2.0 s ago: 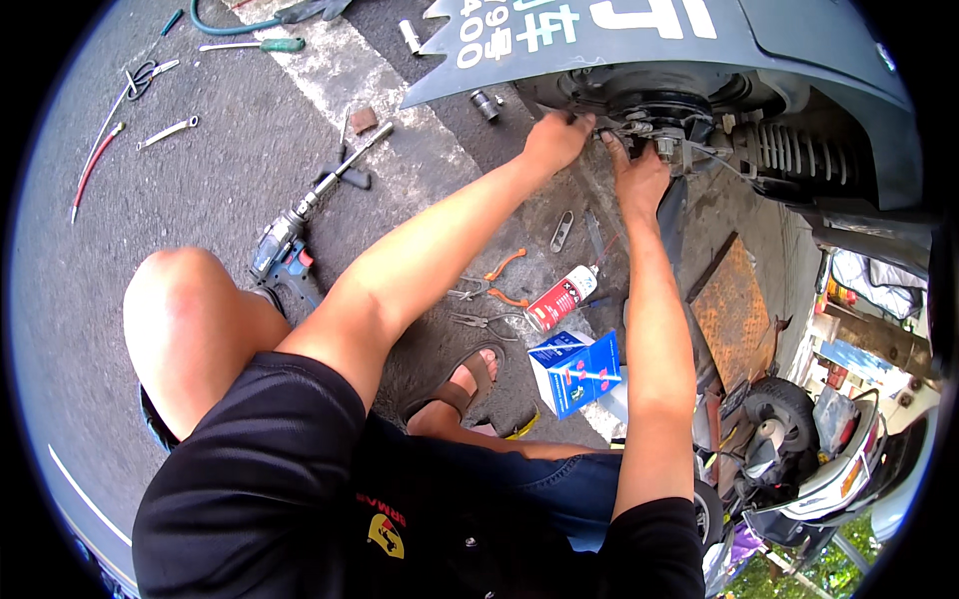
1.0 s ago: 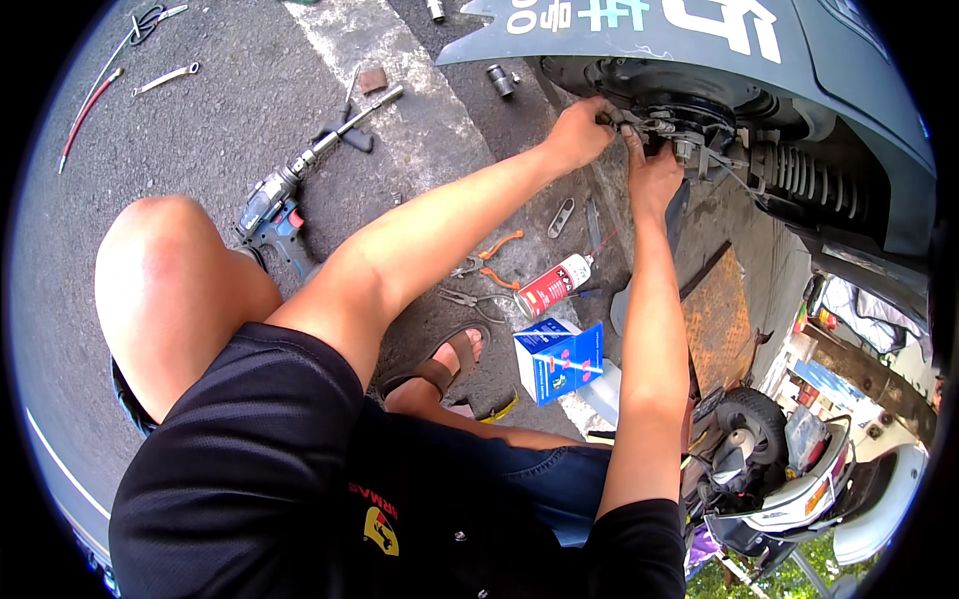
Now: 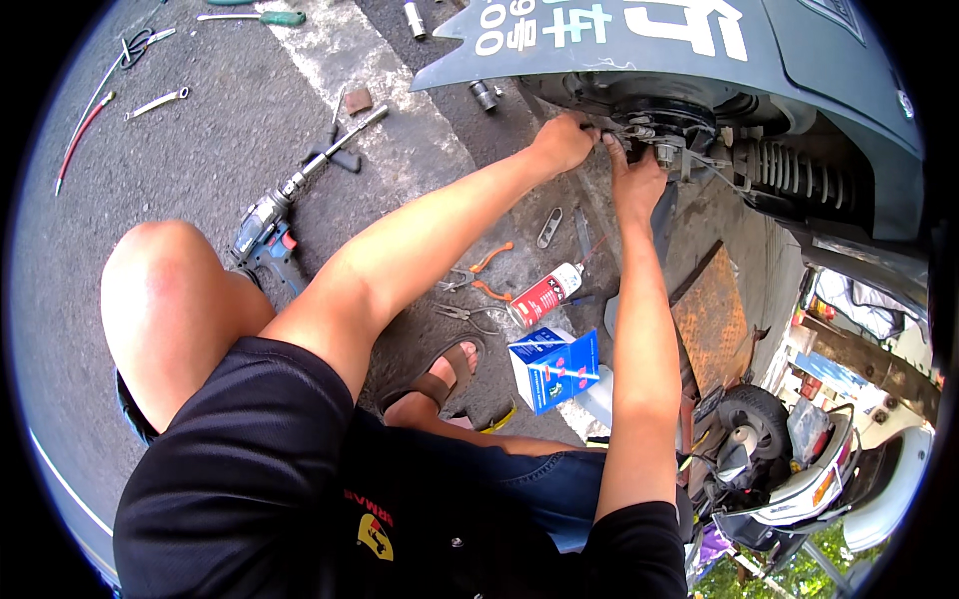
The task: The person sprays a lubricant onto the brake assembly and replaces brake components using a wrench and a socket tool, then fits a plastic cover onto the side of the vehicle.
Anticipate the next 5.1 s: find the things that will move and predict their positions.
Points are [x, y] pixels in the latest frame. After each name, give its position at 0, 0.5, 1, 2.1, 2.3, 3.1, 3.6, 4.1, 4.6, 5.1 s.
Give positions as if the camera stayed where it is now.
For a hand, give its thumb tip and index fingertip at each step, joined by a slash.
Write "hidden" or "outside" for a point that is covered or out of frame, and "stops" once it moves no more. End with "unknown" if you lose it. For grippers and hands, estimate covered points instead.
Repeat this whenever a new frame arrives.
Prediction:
scooter wheel with black tire: [644, 96] [644, 96] [644, 96] [644, 96] [644, 96] [644, 96] [644, 96] [644, 96] [692, 84] [676, 83]
left hand: [590, 139]/[582, 137] [594, 123]/[584, 123] [600, 130]/[591, 137] [580, 124]/[572, 122] [564, 102]/[561, 126] [575, 116]/[572, 123] [567, 123]/[560, 119] [577, 116]/[568, 117] [589, 47]/outside [673, 45]/outside
right hand: [604, 136]/[643, 133] [601, 134]/[637, 131] [608, 140]/[643, 141] [588, 133]/[622, 132] [585, 132]/[618, 131] [592, 134]/[622, 133] [589, 129]/[619, 135] [603, 136]/[615, 140] [613, 161]/[627, 135] [614, 157]/[622, 144]

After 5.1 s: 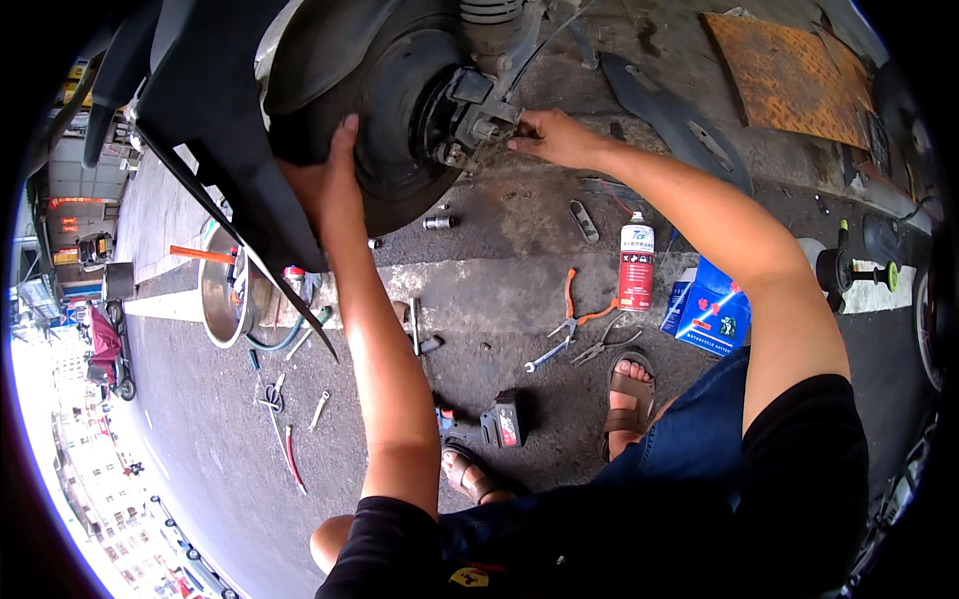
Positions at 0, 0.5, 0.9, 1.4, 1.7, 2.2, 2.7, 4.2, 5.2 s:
red and white spray can: [635, 265] [635, 265] [635, 265] [626, 268] [577, 270] [482, 333] [443, 355] stops
cordless impact wrench: [482, 421] [482, 421] [471, 422] [428, 424] [359, 388] stops
long metal socket extension tool: [415, 326] [415, 326] [415, 326] [413, 343] [434, 269] [434, 269] [434, 269] [434, 269] [695, 292]
long grey plastic cover: [677, 123] [677, 123] [677, 123] [677, 123] [677, 123] [677, 123] [704, 131] [528, 278] [521, 255]
left hand: [356, 115]/[265, 137] [505, 340]/[496, 323] [499, 426]/[470, 397] [468, 434]/[449, 398] [399, 404]/[378, 371] [371, 350]/[362, 331] [408, 355]/[400, 332] [564, 277]/[569, 266] [492, 278]/[500, 272]
right hand: [511, 147]/[509, 125] [551, 150]/[544, 123] [581, 136]/[588, 121] [618, 243]/[643, 211] [573, 252]/[593, 206] [531, 322]/[499, 289] [682, 181]/[692, 148] [525, 260]/[522, 227] [678, 209]/[678, 231]

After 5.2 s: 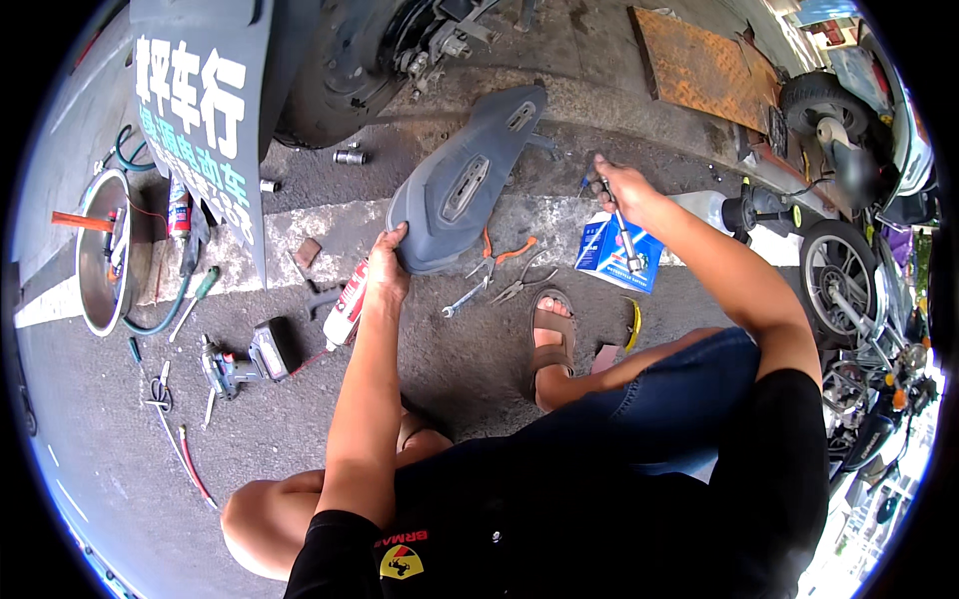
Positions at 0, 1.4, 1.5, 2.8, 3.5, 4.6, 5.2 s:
long metal socket extension tool: [619, 222] [595, 261] [597, 260] [517, 226] [538, 161] [587, 174] [587, 166]
long grey plastic cover: [465, 177] [522, 182] [522, 182] [522, 182] [522, 182] [503, 184] [510, 181]
left hand: [401, 223]/[407, 219] [346, 153]/[340, 149] [350, 153]/[344, 146] [449, 184]/[456, 182] [458, 194]/[433, 171] [476, 224]/[461, 202] [458, 228]/[459, 205]
right hand: [593, 156]/[591, 176] [591, 227]/[583, 237] [598, 231]/[592, 237] [530, 233]/[520, 244] [574, 201]/[558, 191] [610, 209]/[605, 213] [607, 199]/[600, 203]

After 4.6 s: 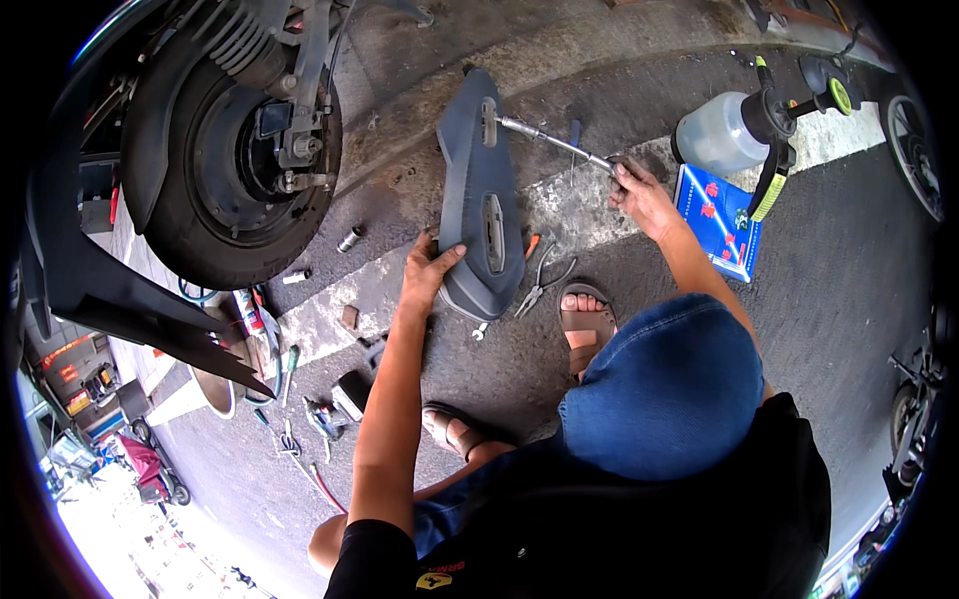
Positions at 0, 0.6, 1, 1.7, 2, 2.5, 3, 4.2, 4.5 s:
long metal socket extension tool: [560, 144] [555, 135] [552, 134] [548, 93] [599, 82] [622, 85] [562, 47] outside outside
long grey plastic cover: [479, 195] [467, 201] [470, 203] [444, 185] [460, 144] [480, 158] [440, 203] [362, 117] [364, 102]
left hand: [467, 248]/[454, 226] [437, 268]/[437, 241] [437, 269]/[435, 243] [445, 286]/[434, 239] [458, 310]/[449, 253] [478, 323]/[472, 274] [415, 319]/[415, 252] [348, 151]/[338, 89] [348, 126]/[335, 80]
right hand: [620, 165]/[618, 171] [612, 155]/[609, 161] [600, 145]/[594, 144] [608, 112]/[600, 107] [643, 101]/[629, 92] [660, 99]/[647, 89] [635, 54]/[641, 53] outside outside

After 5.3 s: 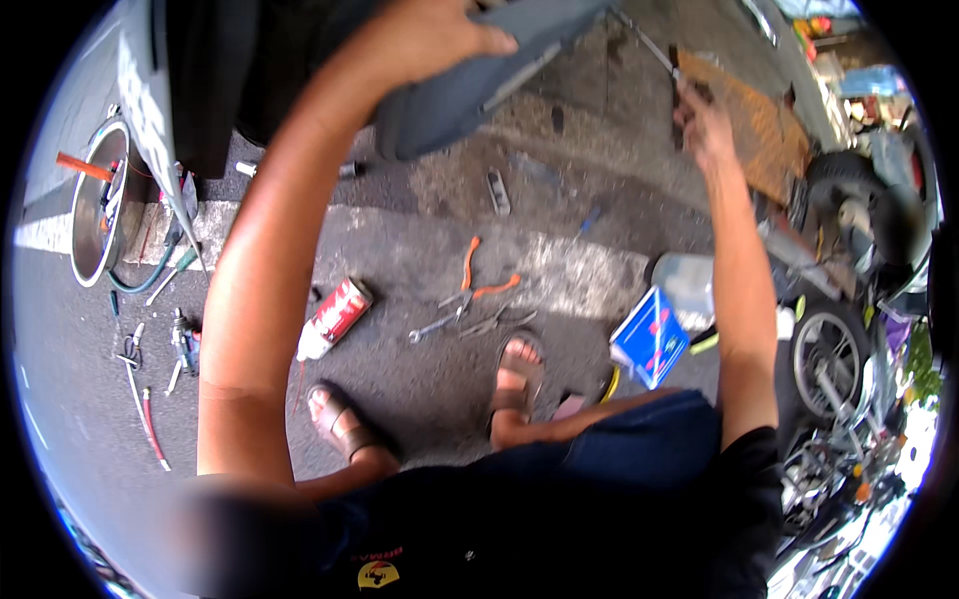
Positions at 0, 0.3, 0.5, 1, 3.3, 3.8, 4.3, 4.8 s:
red and white spray can: [334, 317] [334, 317] [334, 317] [334, 317] [334, 317] [334, 317] [327, 306] [113, 343]
long metal socket extension tool: [653, 51] [664, 127] [681, 136] hidden hidden [616, 51] [525, 185] [495, 198]
long grey plastic cover: [491, 72] [425, 101] [446, 98] [459, 77] [403, 108] [512, 41] stops
left hand: [513, 52]/[504, 21] [488, 45]/[479, 24] [494, 40]/[485, 22] [472, 40]/[459, 20] [440, 71]/[428, 53] [362, 195]/[356, 159] [311, 344]/[295, 289] [110, 390]/[93, 329]
right hand: [681, 82]/[685, 85] [671, 73]/[668, 91] [672, 69]/[675, 86] [662, 64]/[661, 80] unknown

